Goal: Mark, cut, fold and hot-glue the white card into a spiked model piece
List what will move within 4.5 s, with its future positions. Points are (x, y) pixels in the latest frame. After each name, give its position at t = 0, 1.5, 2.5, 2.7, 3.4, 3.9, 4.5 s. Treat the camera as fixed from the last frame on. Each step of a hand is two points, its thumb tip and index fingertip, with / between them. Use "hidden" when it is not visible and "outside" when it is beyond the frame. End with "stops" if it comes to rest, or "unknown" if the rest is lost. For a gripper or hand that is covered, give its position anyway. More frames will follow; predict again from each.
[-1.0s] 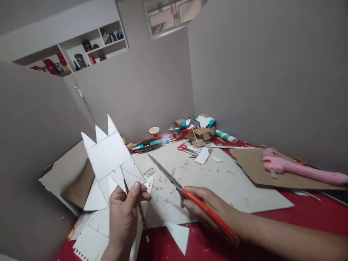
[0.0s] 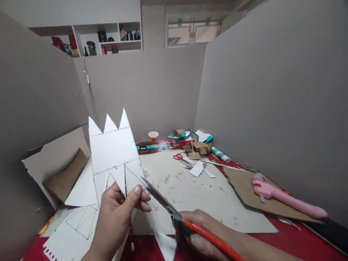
white spiked card cutout: (113, 152) (116, 153) (113, 152) (118, 154) (119, 155) (127, 158) (125, 157)
large scissors with orange and green handles: (179, 219) (182, 223) (180, 223) (179, 223) (181, 226) stops
left hand: (142, 184)/(141, 191) (143, 186)/(143, 195) (137, 181)/(138, 192) (140, 184)/(140, 195) (143, 184)/(143, 198) (150, 190)/(150, 202) (147, 188)/(146, 202)
right hand: (189, 240)/(190, 243) (186, 239)/(196, 243) (184, 251)/(196, 243) (181, 245)/(190, 244) stops

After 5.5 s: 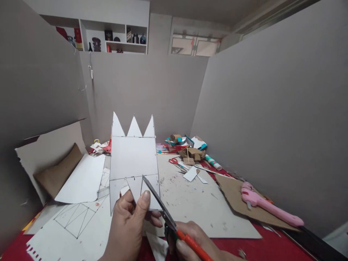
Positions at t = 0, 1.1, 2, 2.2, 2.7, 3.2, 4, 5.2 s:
white spiked card cutout: (134, 159) (141, 150) (124, 162) (125, 161) (125, 161) stops
large scissors with orange and green handles: (174, 228) (178, 213) (174, 219) (174, 219) (177, 218) (175, 217) (177, 217) (177, 220)
left hand: (152, 190)/(147, 209) (163, 201)/(159, 202) (135, 178)/(129, 176) (134, 177)/(129, 178) (134, 177)/(127, 180) (134, 175)/(128, 173) (136, 177)/(130, 176) (131, 178)/(124, 181)
right hand: (175, 245)/(167, 249) (179, 224)/(178, 236) (173, 237)/(190, 241) (176, 235)/(192, 242) (189, 228)/(183, 256) (187, 228)/(180, 254) (184, 230)/(194, 247) (184, 234)/(200, 248)

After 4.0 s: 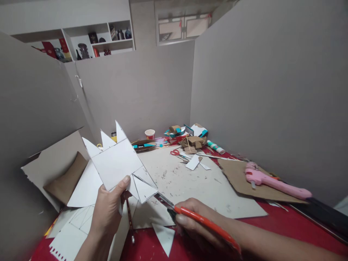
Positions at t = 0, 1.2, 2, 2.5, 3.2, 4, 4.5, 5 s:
white spiked card cutout: (116, 164) (117, 164) (118, 165) (119, 166) (119, 168) (113, 164) (134, 169) (140, 172)
large scissors with orange and green handles: (174, 208) (175, 210) (177, 209) (178, 210) (178, 213) (170, 198) (196, 195) (196, 195)
left hand: (131, 177)/(128, 176) (127, 179)/(123, 182) (125, 182)/(124, 174) (125, 182)/(124, 174) (124, 186)/(124, 180) (127, 175)/(123, 169) (151, 183)/(141, 170) (153, 186)/(149, 178)
right hand: (178, 219)/(193, 233) (178, 222)/(198, 233) (184, 214)/(195, 247) (184, 216)/(205, 246) (183, 219)/(209, 242) (175, 203)/(176, 201) (170, 202)/(163, 199) (168, 207)/(163, 205)

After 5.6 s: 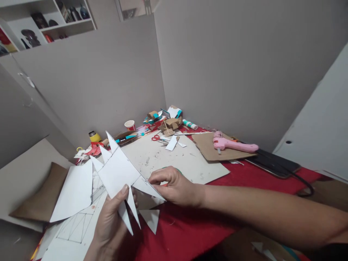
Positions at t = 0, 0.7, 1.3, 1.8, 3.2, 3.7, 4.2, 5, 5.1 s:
white spiked card cutout: (119, 173) (133, 176) (134, 179) (136, 181) (124, 215) (115, 235) (122, 236) (102, 248) (96, 249)
large scissors with orange and green handles: (166, 178) (166, 178) hidden hidden (155, 187) (176, 167) (171, 183) (171, 190) (172, 192)
left hand: (133, 187)/(128, 187) (143, 190)/(139, 189) (147, 191)/(140, 178) (148, 192)/(143, 182) (107, 203)/(116, 194) (102, 209)/(104, 201) (107, 202)/(113, 196) (100, 214)/(111, 203) (100, 216)/(110, 204)
right hand: (147, 188)/(150, 197) (153, 179)/(146, 178) (152, 178)/(144, 171) (148, 180)/(148, 182) (177, 189)/(170, 184) (182, 185)/(177, 164) (177, 194)/(177, 178) (179, 201)/(179, 186) (180, 203)/(178, 187)

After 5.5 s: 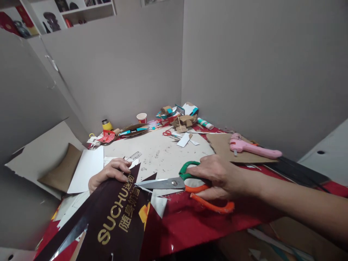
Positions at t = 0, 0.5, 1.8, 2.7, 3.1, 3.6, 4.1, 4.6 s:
white spiked card cutout: (113, 214) (107, 215) (127, 149) (151, 170) (155, 186) (157, 184) (142, 175) (142, 179)
large scissors with orange and green handles: (183, 183) (184, 187) (172, 159) (177, 155) (177, 155) (177, 155) (171, 155) (173, 154)
left hand: (117, 188)/(125, 182) (119, 187)/(127, 183) (132, 161)/(134, 169) (149, 170)/(148, 166) (132, 158)/(133, 155) (147, 172)/(145, 165) (132, 164)/(126, 172) (134, 164)/(132, 173)
right hand: (192, 195)/(189, 180) (193, 196)/(187, 180) (176, 161)/(180, 160) (160, 172)/(157, 172) (167, 183)/(160, 183) (163, 176)/(162, 176) (180, 168)/(173, 157) (184, 162)/(174, 156)

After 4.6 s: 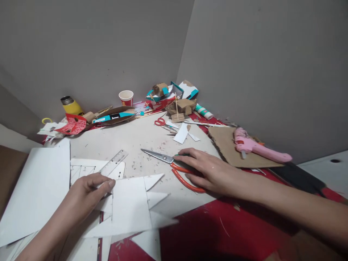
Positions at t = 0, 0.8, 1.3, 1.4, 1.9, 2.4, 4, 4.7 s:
white spiked card cutout: (130, 206) (151, 204) (154, 204) (154, 204) (155, 206) (156, 207) (159, 211) (161, 206)
large scissors with orange and green handles: (173, 161) (178, 148) stops
left hand: (116, 183)/(113, 194) (127, 185)/(129, 191) (134, 190)/(138, 191) (134, 191)/(137, 191) (135, 190)/(137, 195) (132, 194)/(134, 200) unknown
right hand: (186, 171)/(172, 160) (157, 186)/(150, 180) (157, 184)/(153, 181) (157, 183)/(154, 181) (159, 184)/(159, 184) (163, 181)/(163, 187) (171, 193)/(165, 196) (173, 178)/(169, 183)

